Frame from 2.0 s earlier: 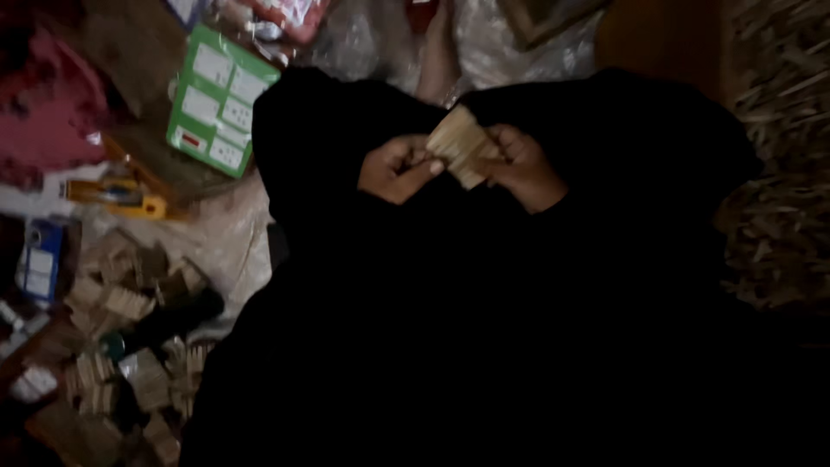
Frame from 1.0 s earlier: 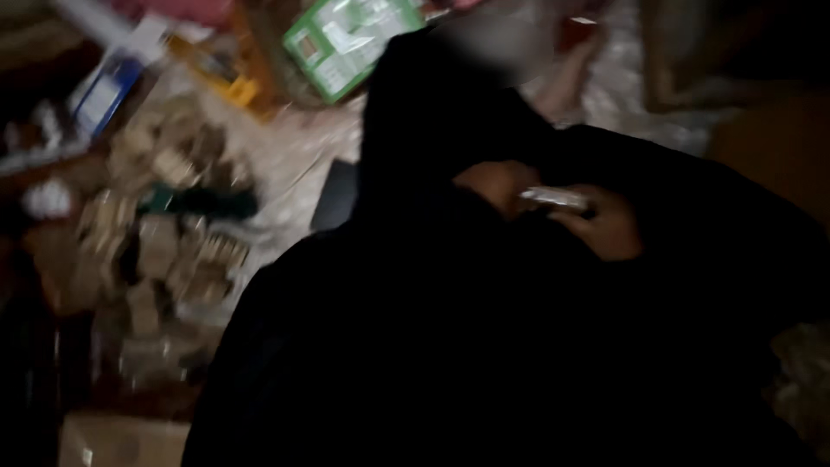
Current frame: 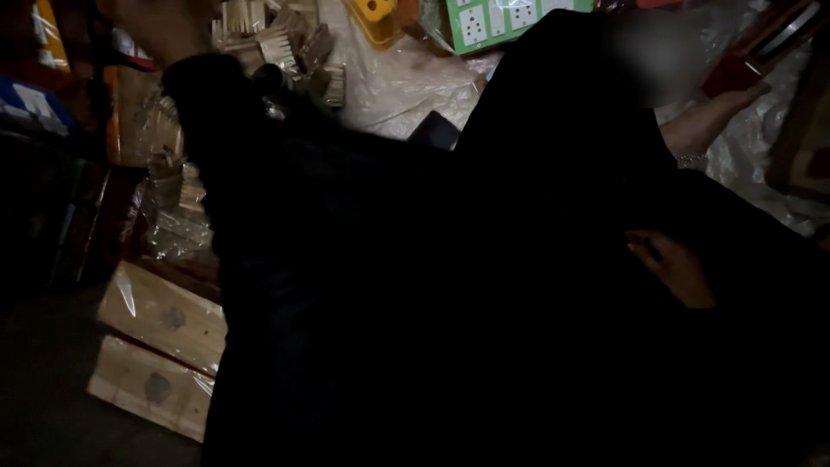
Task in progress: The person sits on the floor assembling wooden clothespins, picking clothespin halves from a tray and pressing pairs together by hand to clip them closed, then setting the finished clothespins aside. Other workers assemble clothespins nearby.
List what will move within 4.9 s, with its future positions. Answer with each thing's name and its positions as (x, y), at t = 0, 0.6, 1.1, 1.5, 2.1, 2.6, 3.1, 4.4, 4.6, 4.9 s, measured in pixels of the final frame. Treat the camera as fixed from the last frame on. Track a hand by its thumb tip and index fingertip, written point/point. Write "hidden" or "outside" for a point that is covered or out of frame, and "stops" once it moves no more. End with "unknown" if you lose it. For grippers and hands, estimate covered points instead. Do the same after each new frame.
left hand: outside outside/(118, 6) outside outside outside outside outside outside outside outside
right hand: (630, 244)/(625, 236) (615, 245)/(612, 234) (720, 225)/(731, 207) outside outside outside outside outside outside outside

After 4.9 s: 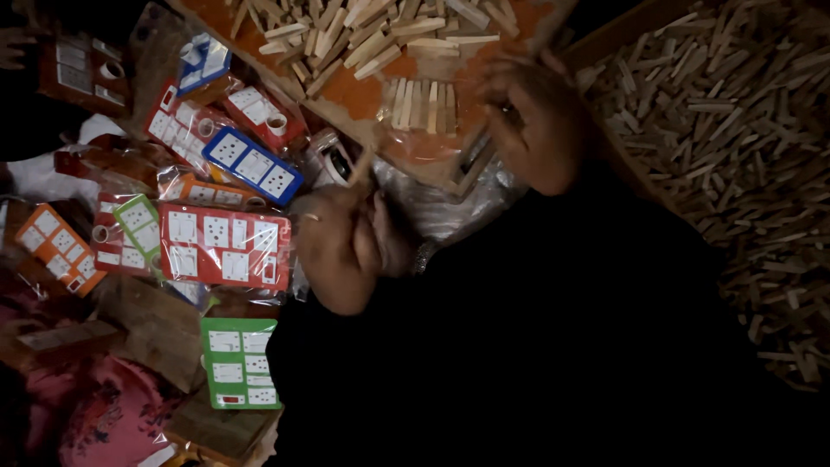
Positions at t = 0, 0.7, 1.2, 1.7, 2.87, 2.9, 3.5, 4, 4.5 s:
small wooden stick: (362, 166) (429, 164) (427, 162) (421, 161) (399, 149) (398, 150) (389, 147) (380, 145) (374, 144)
left hand: (362, 207)/(358, 178) (417, 188)/(410, 182) (420, 194)/(412, 186) (417, 188)/(409, 185) (397, 180)/(389, 176) (395, 180)/(387, 177) (388, 176)/(379, 179) (380, 172)/(369, 178) (374, 172)/(368, 178)
right hand: (482, 111)/(482, 97) (457, 124)/(466, 115) (465, 122)/(468, 105) stops

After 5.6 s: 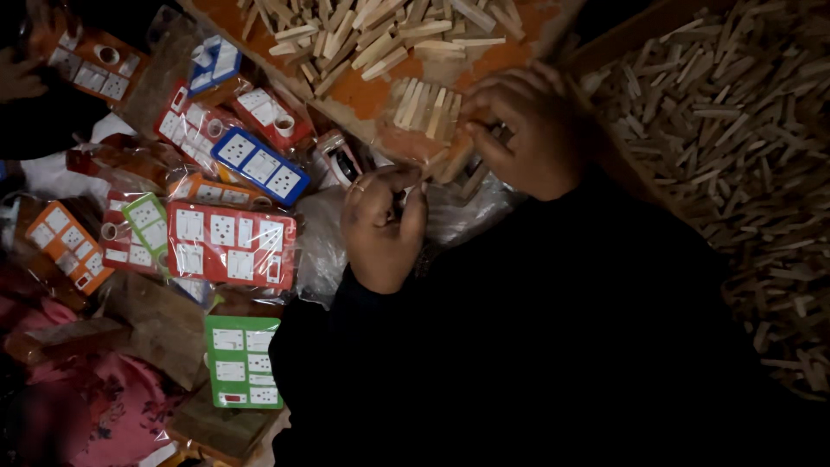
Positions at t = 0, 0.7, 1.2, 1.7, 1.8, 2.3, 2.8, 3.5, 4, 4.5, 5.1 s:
left hand: (418, 186)/(410, 181) (419, 189)/(414, 186) (418, 185)/(410, 187) (423, 186)/(417, 184) (423, 182)/(414, 185) (435, 184)/(428, 178) (431, 166)/(416, 142) (451, 156)/(440, 136) (449, 159)/(440, 140) (455, 145)/(437, 138) (429, 156)/(413, 154)
right hand: (469, 127)/(473, 116) (471, 122)/(474, 121) (473, 124)/(467, 123) (469, 134)/(460, 131) (466, 135)/(459, 129) (467, 137)/(464, 131) (469, 138)/(466, 137) (459, 177)/(477, 150) (469, 164)/(477, 153) (468, 170)/(475, 164) (484, 165)/(499, 143)

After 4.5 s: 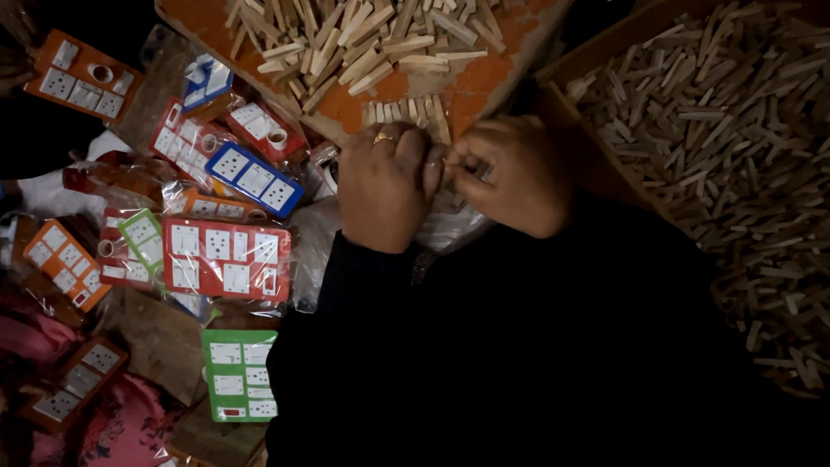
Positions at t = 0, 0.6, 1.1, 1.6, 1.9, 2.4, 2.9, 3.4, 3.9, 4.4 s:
clear plastic pouch with a row of wooden sticks: (411, 119) (418, 123) (408, 123) (397, 125) (400, 124) (400, 119) (415, 118) (418, 110) (422, 109) (425, 101)
left hand: (438, 150)/(420, 143) (413, 162)/(397, 159) (402, 163)/(382, 166) (401, 172)/(383, 169) (395, 153)/(378, 133) (397, 145)/(384, 141) (413, 145)/(392, 136) (428, 134)/(392, 143) (440, 133)/(389, 132) (448, 121)/(394, 124)
right hand: (454, 174)/(460, 168) (470, 168)/(483, 146) (433, 160)/(439, 128) (417, 144)/(427, 127) (418, 147)/(428, 131) (421, 140)/(429, 131) (449, 140)/(464, 122) (455, 139)/(466, 132) (459, 140)/(474, 139) (458, 149)/(469, 153)

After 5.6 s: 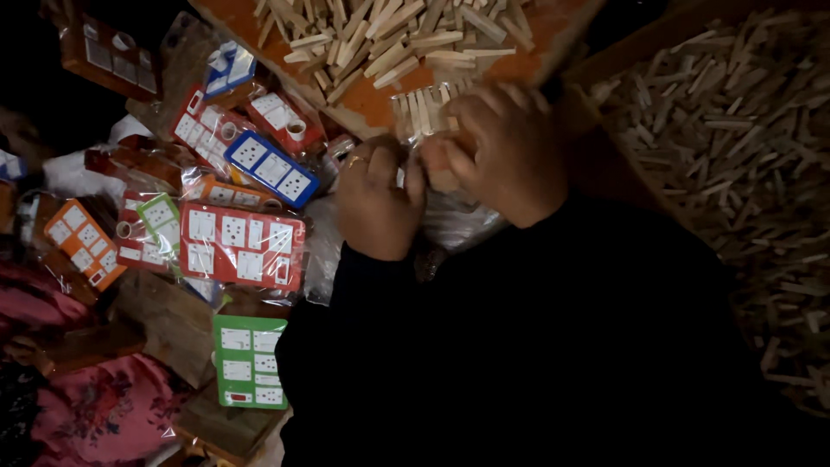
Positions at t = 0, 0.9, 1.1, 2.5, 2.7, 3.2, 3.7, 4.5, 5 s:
small wooden stick: hidden hidden hidden (428, 184) (423, 167) (436, 159) (450, 151) (443, 143) (444, 135)
left hand: (413, 155)/(398, 145) (422, 135)/(407, 131) (401, 151)/(374, 124) (421, 195)/(406, 197) (418, 184)/(405, 188) (430, 180)/(412, 184) (432, 184)/(424, 182) (443, 175)/(437, 126) (435, 161)/(438, 127)
right hand: (446, 141)/(454, 114) (442, 132)/(456, 125) (442, 134)/(455, 117) (462, 155)/(478, 148) (440, 174)/(457, 169) (477, 130)/(464, 106) (475, 131)/(467, 116) (477, 134)/(469, 120) (481, 135)/(463, 114)

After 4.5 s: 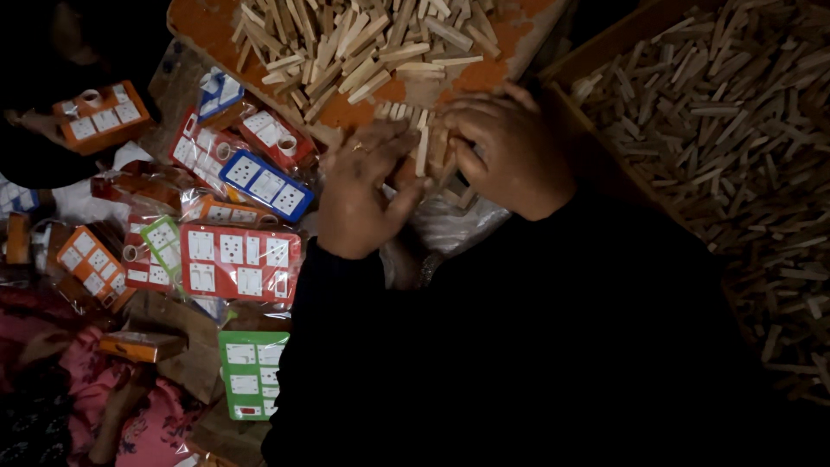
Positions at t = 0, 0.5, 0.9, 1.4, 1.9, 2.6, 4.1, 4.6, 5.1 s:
small wooden stick: hidden hidden hidden hidden (346, 102) (411, 176) (425, 136) (432, 130) hidden
left hand: (424, 183)/(413, 135) (416, 169)/(415, 135) (416, 159)/(413, 130) (366, 86)/(365, 56) (340, 126)/(335, 108) (403, 197)/(393, 182) (411, 164)/(389, 130) (420, 157)/(414, 136) (397, 148)/(388, 114)
right hand: (457, 139)/(448, 126) (460, 140)/(441, 120) (462, 141)/(438, 124) (459, 139)/(444, 115) (455, 141)/(444, 114) (454, 135)/(441, 111) (454, 134)/(440, 111) (454, 134)/(445, 107) (459, 132)/(449, 108)

